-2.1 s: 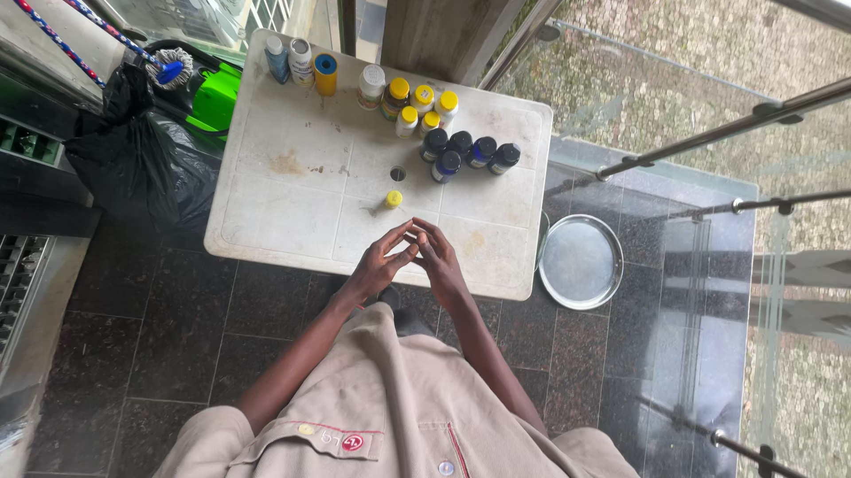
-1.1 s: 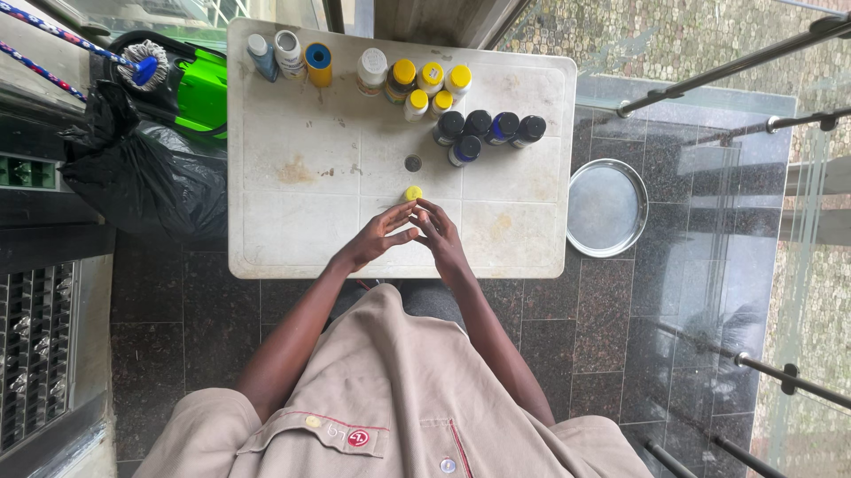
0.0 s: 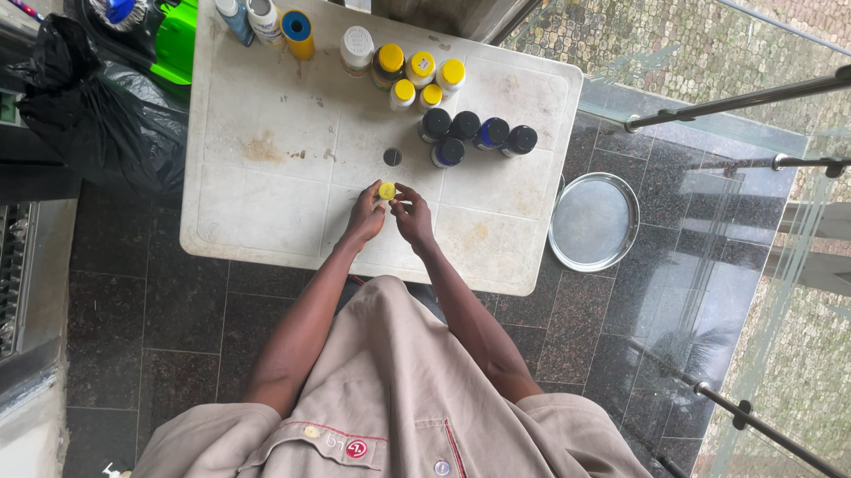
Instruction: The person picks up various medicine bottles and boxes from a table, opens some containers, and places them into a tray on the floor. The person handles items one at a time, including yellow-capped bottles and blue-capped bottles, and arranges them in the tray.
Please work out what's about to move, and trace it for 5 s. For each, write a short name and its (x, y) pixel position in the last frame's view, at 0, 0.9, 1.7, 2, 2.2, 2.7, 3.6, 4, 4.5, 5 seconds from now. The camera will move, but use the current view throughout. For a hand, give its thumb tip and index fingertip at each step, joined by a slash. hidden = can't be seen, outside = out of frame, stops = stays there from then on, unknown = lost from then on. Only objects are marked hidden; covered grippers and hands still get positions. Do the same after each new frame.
small yellow-capped medicine bottle: (386, 193) (381, 209) (379, 250) (396, 269) (408, 285) (404, 303) (359, 304) (363, 310) (405, 318) (439, 337)
left hand: (383, 206)/(378, 180) (376, 210)/(374, 201) (377, 251)/(371, 241) (393, 267)/(395, 252) (404, 279)/(409, 267) (399, 293)/(411, 286) (348, 298)/(373, 290) (367, 331)/(378, 295) (414, 340)/(417, 312) (450, 359)/(457, 332)
right hand: (393, 202)/(397, 185) (386, 215)/(391, 203) (383, 255)/(388, 241) (400, 275)/(406, 254) (412, 294)/(414, 266) (417, 310)/(414, 291) (376, 304)/(376, 294) (379, 309)/(379, 300) (422, 317)/(419, 308) (456, 330)/(450, 326)

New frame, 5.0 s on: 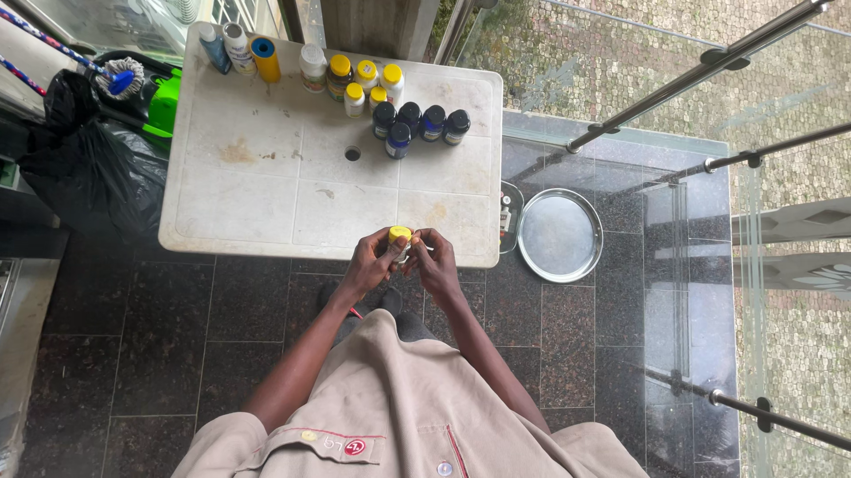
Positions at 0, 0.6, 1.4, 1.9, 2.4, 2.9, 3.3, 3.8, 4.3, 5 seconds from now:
small yellow-capped medicine bottle: (399, 240) (404, 245) (391, 248) (431, 247) (469, 268) (477, 270) (468, 270) (469, 276) (511, 277) (571, 292)
left hand: (405, 240)/(413, 236) (404, 239)/(415, 237) (385, 237)/(405, 235) (428, 239)/(439, 235) (473, 263)/(471, 253) (486, 274)/(482, 255) (470, 269)/(473, 259) (471, 270)/(475, 268) (513, 274)/(518, 268) (579, 293)/(579, 282)
right hand: (413, 237)/(409, 241) (417, 244)/(414, 247) (407, 250)/(406, 246) (442, 251)/(446, 245) (481, 273)/(482, 268) (490, 274)/(491, 271) (478, 272)/(479, 270) (480, 278)/(481, 278) (522, 280)/(526, 280) (579, 291)/(581, 293)

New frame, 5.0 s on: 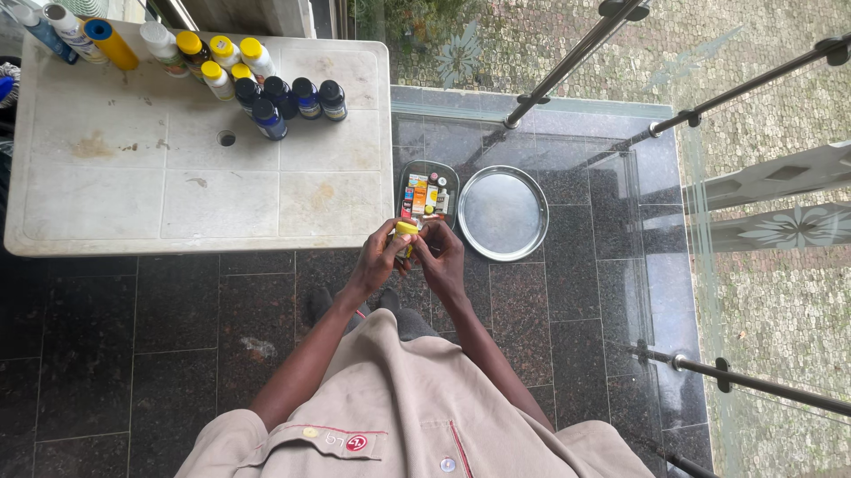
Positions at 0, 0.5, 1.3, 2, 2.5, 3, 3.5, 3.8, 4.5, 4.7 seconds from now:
small yellow-capped medicine bottle: (404, 238) (395, 235) (384, 240) (463, 238) (494, 247) (482, 240) (463, 231) (471, 221) (533, 211) (545, 209)
left hand: (406, 236)/(416, 227) (396, 233)/(407, 226) (385, 237)/(398, 234) (469, 237)/(479, 221) (501, 245)/(504, 220) (490, 240)/(495, 213) (472, 233)/(472, 216) (477, 227)/(475, 210) (533, 211)/(528, 208) (544, 206)/(539, 207)
right hand: (413, 236)/(418, 239) (406, 232)/(408, 237) (393, 244)/(398, 239) (473, 243)/(477, 239) (501, 249)/(505, 237) (488, 241)/(492, 222) (475, 235)/(466, 218) (483, 226)/(474, 209) (547, 211)/(538, 198) (557, 208)/(547, 196)

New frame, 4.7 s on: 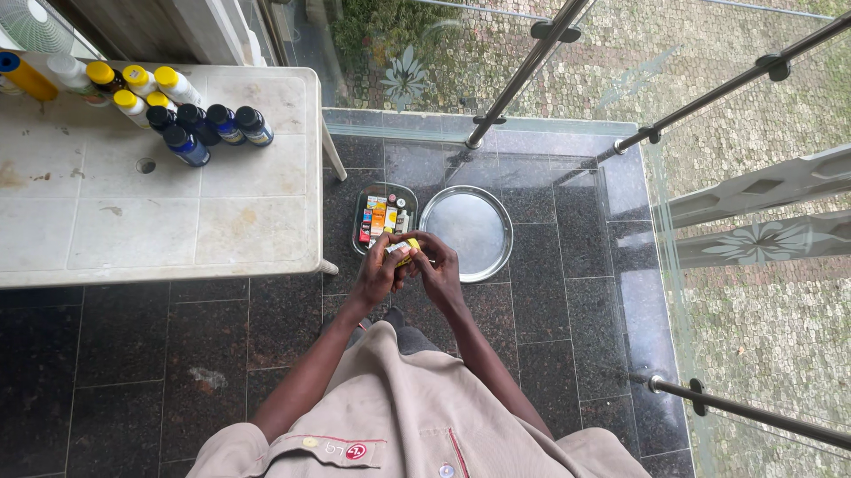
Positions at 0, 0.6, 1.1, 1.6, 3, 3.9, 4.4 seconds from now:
small yellow-capped medicine bottle: (404, 250) (411, 225) (390, 211) (402, 203) (405, 230) (399, 227) (398, 240)
left hand: (403, 247)/(406, 246) (410, 222)/(412, 223) (390, 206)/(397, 205) (402, 204)/(409, 197) (405, 234)/(404, 229) (393, 238)/(390, 230) (398, 248)/(395, 241)
right hand: (411, 249)/(405, 237) (419, 219)/(413, 211) (398, 207)/(395, 197) (410, 199)/(406, 190) (411, 227)/(409, 221) (394, 227)/(399, 219) (398, 240)/(399, 233)

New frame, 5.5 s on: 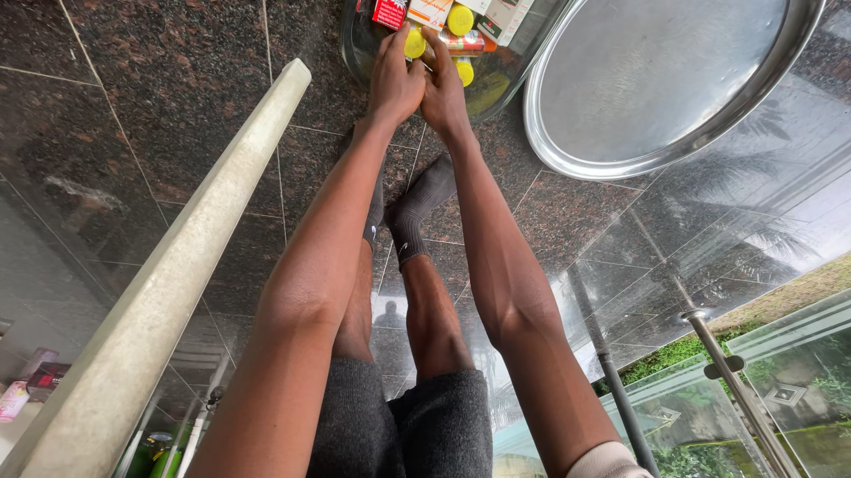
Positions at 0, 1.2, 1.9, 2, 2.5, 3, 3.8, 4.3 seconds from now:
small yellow-capped medicine bottle: (414, 44) (371, 20) stops
left hand: (415, 62)/(403, 23) (425, 143)/(412, 93) outside/(420, 354) outside/(431, 450) outside unknown
right hand: (420, 70)/(427, 29) (422, 106)/(419, 87) outside/(455, 390) outside unknown

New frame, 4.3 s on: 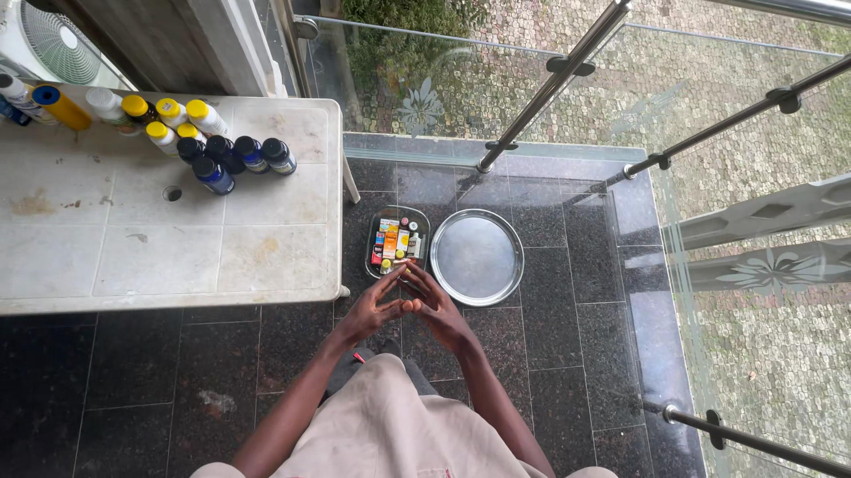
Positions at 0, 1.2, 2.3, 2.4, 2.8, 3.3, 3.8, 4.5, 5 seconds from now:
left hand: (408, 309)/(404, 265) (314, 304)/(322, 260) (294, 310)/(308, 263) (296, 315)/(309, 265) (287, 329)/(299, 279) (242, 339)/(260, 286) (179, 332)/(204, 281) (151, 320)/(184, 270) (170, 320)/(202, 270)
right hand: (417, 305)/(409, 261) (311, 307)/(321, 257) (293, 312)/(308, 262) (296, 315)/(308, 264) (288, 330)/(299, 279) (235, 344)/(254, 286) (160, 339)/(195, 280) (130, 326)/(173, 269) (157, 322)/(192, 268)

